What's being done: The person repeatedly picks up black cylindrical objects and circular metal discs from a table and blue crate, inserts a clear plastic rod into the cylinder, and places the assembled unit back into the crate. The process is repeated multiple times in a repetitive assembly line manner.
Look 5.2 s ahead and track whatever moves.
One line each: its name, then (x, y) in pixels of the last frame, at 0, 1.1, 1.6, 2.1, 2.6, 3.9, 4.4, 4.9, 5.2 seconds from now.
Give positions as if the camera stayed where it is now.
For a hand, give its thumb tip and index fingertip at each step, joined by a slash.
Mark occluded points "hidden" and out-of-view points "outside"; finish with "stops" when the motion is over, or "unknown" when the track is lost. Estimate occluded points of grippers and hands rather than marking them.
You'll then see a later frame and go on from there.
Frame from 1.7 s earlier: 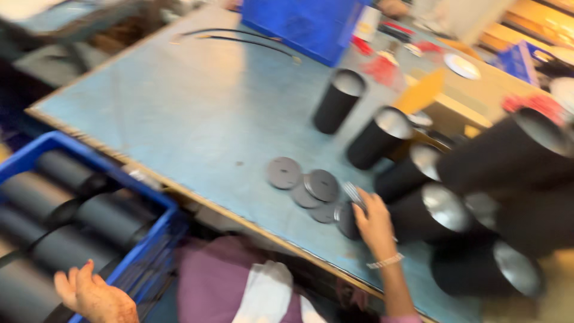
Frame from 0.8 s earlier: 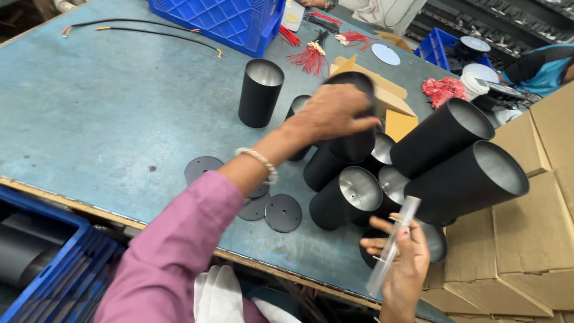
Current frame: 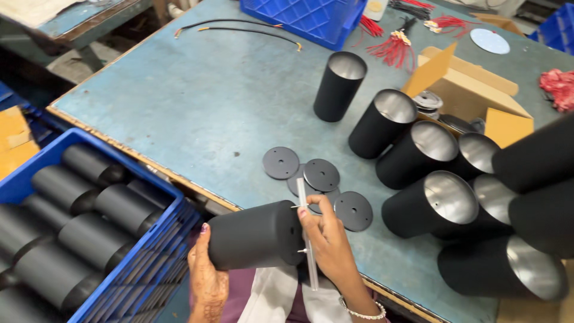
clear plastic rod with two pins: (307, 233) (334, 242) (350, 237) (296, 219) (276, 239) (250, 293) (240, 288) (242, 302) (238, 299)
black metal cylinder: (255, 236) (275, 241) (292, 229) (261, 225) (238, 250) (213, 309) (211, 315) outside outside
dark metal disc with holes: (291, 232) (325, 238) (303, 227) (283, 216) (265, 236) (245, 296) hidden hidden hidden
left hand: (203, 229)/(221, 229) (221, 242)/(241, 249) (221, 224)/(242, 235) (194, 235)/(211, 230) (170, 268)/(188, 262) outside outside outside/(189, 312) outside/(195, 306)
right hand: (304, 212)/(304, 210) (328, 224)/(331, 219) (346, 217)/(337, 197) (313, 305)/(313, 282) (303, 251)/(301, 250) (232, 272)/(251, 286) (229, 272)/(233, 285) (234, 287)/(239, 313) (231, 286)/(234, 303)

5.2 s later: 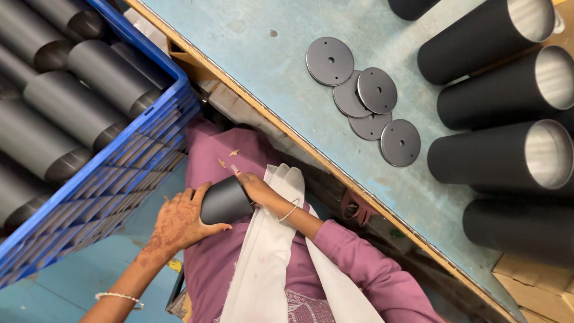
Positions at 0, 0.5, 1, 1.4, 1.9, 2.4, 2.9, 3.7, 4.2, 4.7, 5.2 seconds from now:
clear plastic rod with two pins: (243, 184) (237, 183) (233, 185) (237, 182) (233, 176) (236, 176) (232, 171) (233, 171) hidden hidden hidden
black metal cylinder: (215, 205) (210, 210) (207, 215) (213, 211) (207, 208) (215, 205) (210, 201) (211, 201) (223, 233) (214, 231) (207, 223)
left hand: (230, 230)/(208, 182) (223, 233)/(198, 189) (225, 238)/(197, 194) (236, 237)/(215, 182) (226, 221)/(206, 174) (235, 221)/(210, 175) (224, 215)/(207, 169) (229, 216)/(211, 169) (245, 244)/(228, 197) (236, 244)/(221, 191) (225, 236)/(218, 182)
right hand: (238, 172)/(239, 187) (232, 174)/(236, 183) (234, 187)/(233, 178) (240, 177)/(232, 182) (218, 166)/(224, 172) (231, 165)/(240, 194) (227, 163)/(241, 186) (228, 167)/(223, 160) (244, 195)/(253, 222) (234, 191)/(249, 219) (236, 188)/(244, 214)

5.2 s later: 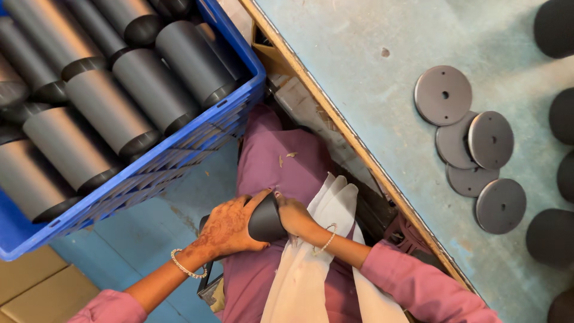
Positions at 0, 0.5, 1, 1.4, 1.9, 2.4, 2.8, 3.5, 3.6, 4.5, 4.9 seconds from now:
clear plastic rod with two pins: hidden (258, 191) (289, 300) outside (277, 311) (283, 225) (291, 197) hidden hidden (464, 178) (470, 178)
black metal cylinder: (247, 224) (232, 225) (244, 313) outside (239, 308) (237, 284) (246, 246) (30, 11) (32, 24) hidden hidden
dark metal disc with holes: hidden hidden (298, 300) outside (282, 316) (262, 224) (271, 199) (284, 190) (287, 200) (456, 175) (465, 174)
left hand: (265, 247)/(269, 189) (249, 243)/(248, 186) (238, 286)/(287, 250) outside/(309, 270) outside/(274, 265) (242, 292)/(264, 245) (246, 243)/(263, 215) outside outside (503, 50)/(561, 10) (567, 75)/(556, 44)
right hand: (280, 192)/(282, 219) (257, 194)/(263, 197) outside/(306, 280) outside outside/(271, 317) (276, 240)/(282, 240) (282, 209)/(287, 195) (289, 162)/(291, 157) (295, 174)/(296, 167) (449, 201)/(461, 195) (460, 189)/(484, 179)

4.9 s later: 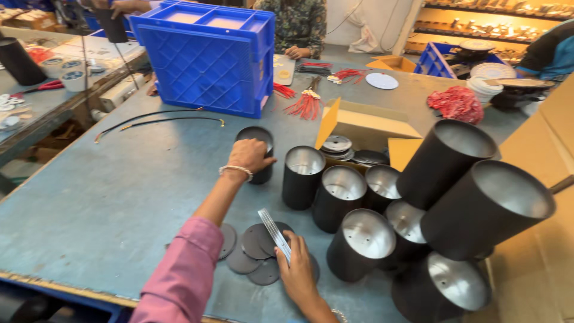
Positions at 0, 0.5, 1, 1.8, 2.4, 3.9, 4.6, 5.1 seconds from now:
clear plastic rod with two pins: (277, 238) (286, 224) (270, 223) (268, 239) (266, 252) (281, 247) (284, 249) (279, 246)
black metal cylinder: (255, 155) (209, 219) (235, 245) (222, 265) (218, 274) (233, 272) stops
dark metal disc with holes: hidden (236, 201) (257, 235) (255, 244) (264, 258) (278, 254) (278, 249) (278, 248)
left hand: (277, 163)/(260, 157) (168, 224)/(178, 218) (196, 246)/(207, 240) (181, 268)/(194, 265) (183, 270)/(195, 274) (202, 271)/(211, 278) (203, 270)/(210, 273) (205, 268)/(213, 274)
right hand: (277, 248)/(286, 232) (295, 237)/(281, 231) (279, 238)/(277, 236) (275, 263)/(262, 240) (273, 273)/(260, 238) (286, 250)/(289, 260) (286, 251)/(287, 256) (285, 254)/(282, 238)

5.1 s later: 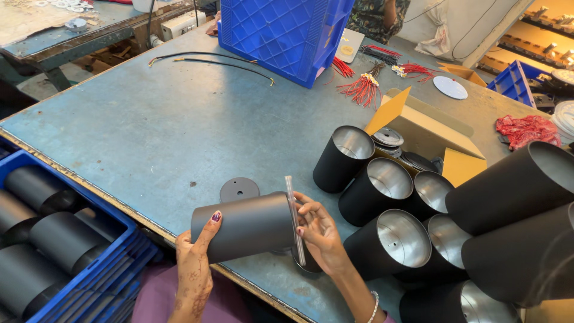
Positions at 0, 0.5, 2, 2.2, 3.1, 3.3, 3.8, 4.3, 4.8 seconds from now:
clear plastic rod with two pins: (295, 221) (308, 211) hidden (298, 209) (298, 217) (299, 217) (295, 217) (288, 215) (286, 213)
black metal cylinder: (243, 227) (225, 215) outside outside hidden hidden hidden hidden hidden
dark metal disc with holes: (292, 223) (295, 213) hidden (291, 207) (288, 217) stops
left hand: (216, 217)/(221, 225) (189, 209)/(200, 210) outside outside (284, 283)/(285, 268) (271, 280)/(270, 273) (256, 317)/(250, 313) outside (280, 297)/(280, 283)
right hand: (299, 231)/(301, 214) (309, 226)/(299, 221) (293, 184)/(288, 176) (303, 205)/(297, 196) (302, 222)/(292, 214) (303, 223)/(292, 216) (300, 224)/(289, 213) (289, 224)/(287, 208) (286, 222)/(284, 209)

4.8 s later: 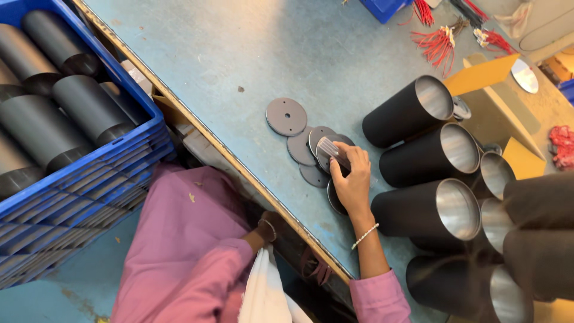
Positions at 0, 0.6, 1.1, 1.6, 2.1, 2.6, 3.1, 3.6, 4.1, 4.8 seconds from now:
clear plastic rod with two pins: (335, 152) (338, 150) (342, 149) (347, 150) (352, 151) (374, 141) (352, 143) (368, 133) (364, 143) (336, 178)
black metal cylinder: (407, 112) (407, 112) (407, 112) (411, 109) (351, 83) (261, 115) (283, 121) (299, 130) (301, 135) (309, 158)
dark metal disc with holes: hidden hidden hidden hidden (389, 96) (305, 118) (323, 122) (347, 137) (355, 145) (353, 171)
left hand: (284, 227)/(287, 215) (265, 205)/(260, 200) (285, 237)/(290, 230) (413, 128)/(419, 113) (359, 77)/(337, 92) (204, 95)/(212, 94) (228, 100)/(240, 100) (243, 102)/(257, 104) (259, 107)/(269, 113) (274, 112)/(286, 128)
right hand: (332, 161)/(334, 146) (335, 158)/(340, 141) (338, 156)/(346, 138) (347, 159)/(354, 147) (349, 162)/(360, 138) (366, 143)/(376, 125) (358, 133)/(353, 124) (365, 141)/(367, 124) (356, 152)/(374, 97) (330, 189)/(353, 161)

